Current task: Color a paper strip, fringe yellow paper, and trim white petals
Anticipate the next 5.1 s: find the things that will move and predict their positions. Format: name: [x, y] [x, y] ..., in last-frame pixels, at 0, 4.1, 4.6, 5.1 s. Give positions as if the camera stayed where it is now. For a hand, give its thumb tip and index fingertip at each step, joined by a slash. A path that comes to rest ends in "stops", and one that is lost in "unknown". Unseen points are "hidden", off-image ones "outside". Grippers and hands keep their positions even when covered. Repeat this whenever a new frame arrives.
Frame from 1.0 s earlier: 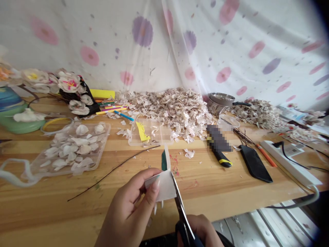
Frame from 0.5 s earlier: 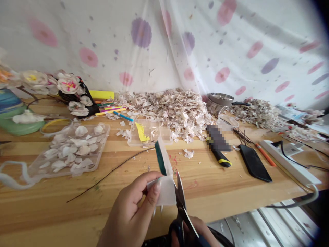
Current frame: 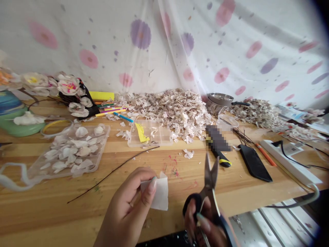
blue-handled scissors: [210, 193] [184, 171] stops
teal and white paper strip: hidden [175, 205] [175, 205] [171, 195]
left hand: [157, 180]/[156, 179] [169, 198]/[182, 196] [165, 193]/[182, 193] [168, 196]/[176, 181]

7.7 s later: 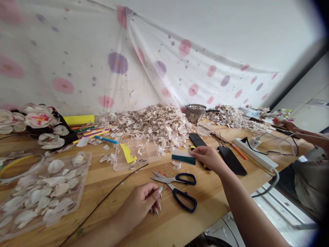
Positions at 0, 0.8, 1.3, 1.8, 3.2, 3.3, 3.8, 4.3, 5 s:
right hand: [192, 152]/[194, 157] [178, 133]/[176, 133] [172, 131]/[170, 129] [176, 127]/[174, 130] [175, 133]/[176, 131] [176, 131]/[176, 130] [174, 131]/[174, 129] [167, 135]/[166, 138] [166, 137]/[164, 140]

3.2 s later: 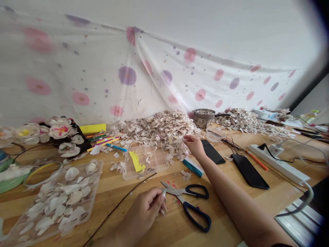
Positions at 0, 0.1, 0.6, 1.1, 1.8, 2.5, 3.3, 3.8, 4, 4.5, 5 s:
fringed yellow paper strip: [137, 162] [137, 162] [136, 161] [138, 161] [142, 160] [152, 155] [157, 164] [148, 155] [143, 152] [149, 158] [147, 158]
left hand: [164, 192]/[163, 205] [151, 176]/[152, 182] [139, 169]/[136, 173] [139, 167]/[136, 169] [138, 162]/[139, 164] [150, 158]/[148, 159] [151, 159]/[156, 165] [161, 168]/[162, 174] [160, 170]/[159, 177] [167, 175]/[164, 190] [167, 174]/[163, 190]
right hand: [183, 140]/[183, 138] [184, 139]/[184, 137] [182, 138]/[182, 136] [175, 143]/[173, 146] [173, 145]/[171, 148] [167, 165]/[164, 159] [167, 167]/[165, 165] [165, 166]/[162, 167] [163, 163]/[160, 171] [169, 169]/[158, 168] [169, 174]/[160, 168]

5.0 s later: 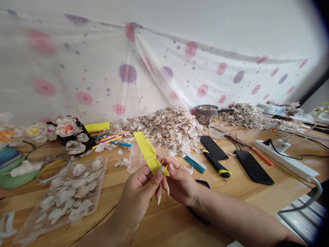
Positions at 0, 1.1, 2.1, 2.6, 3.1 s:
fringed yellow paper strip: [149, 153] [155, 157] [152, 155] [149, 152] [148, 152]
left hand: [168, 169]/[164, 184] [174, 173]/[170, 184] [169, 172]/[168, 183] [165, 171]/[166, 180] [165, 172]/[166, 181]
right hand: [170, 169]/[161, 163] [173, 173]/[168, 176] [172, 166]/[169, 171] [170, 162]/[168, 168] [174, 163]/[166, 162]

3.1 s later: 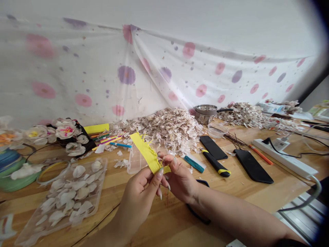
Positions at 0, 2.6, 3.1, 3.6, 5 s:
fringed yellow paper strip: [147, 152] [149, 155] [149, 153] [151, 153] [157, 155]
left hand: [164, 172]/[165, 181] [161, 173]/[158, 180] unknown
right hand: [172, 164]/[165, 163] [165, 157]/[162, 162] [161, 169]/[161, 168] [163, 166]/[168, 171] [163, 164]/[173, 178]

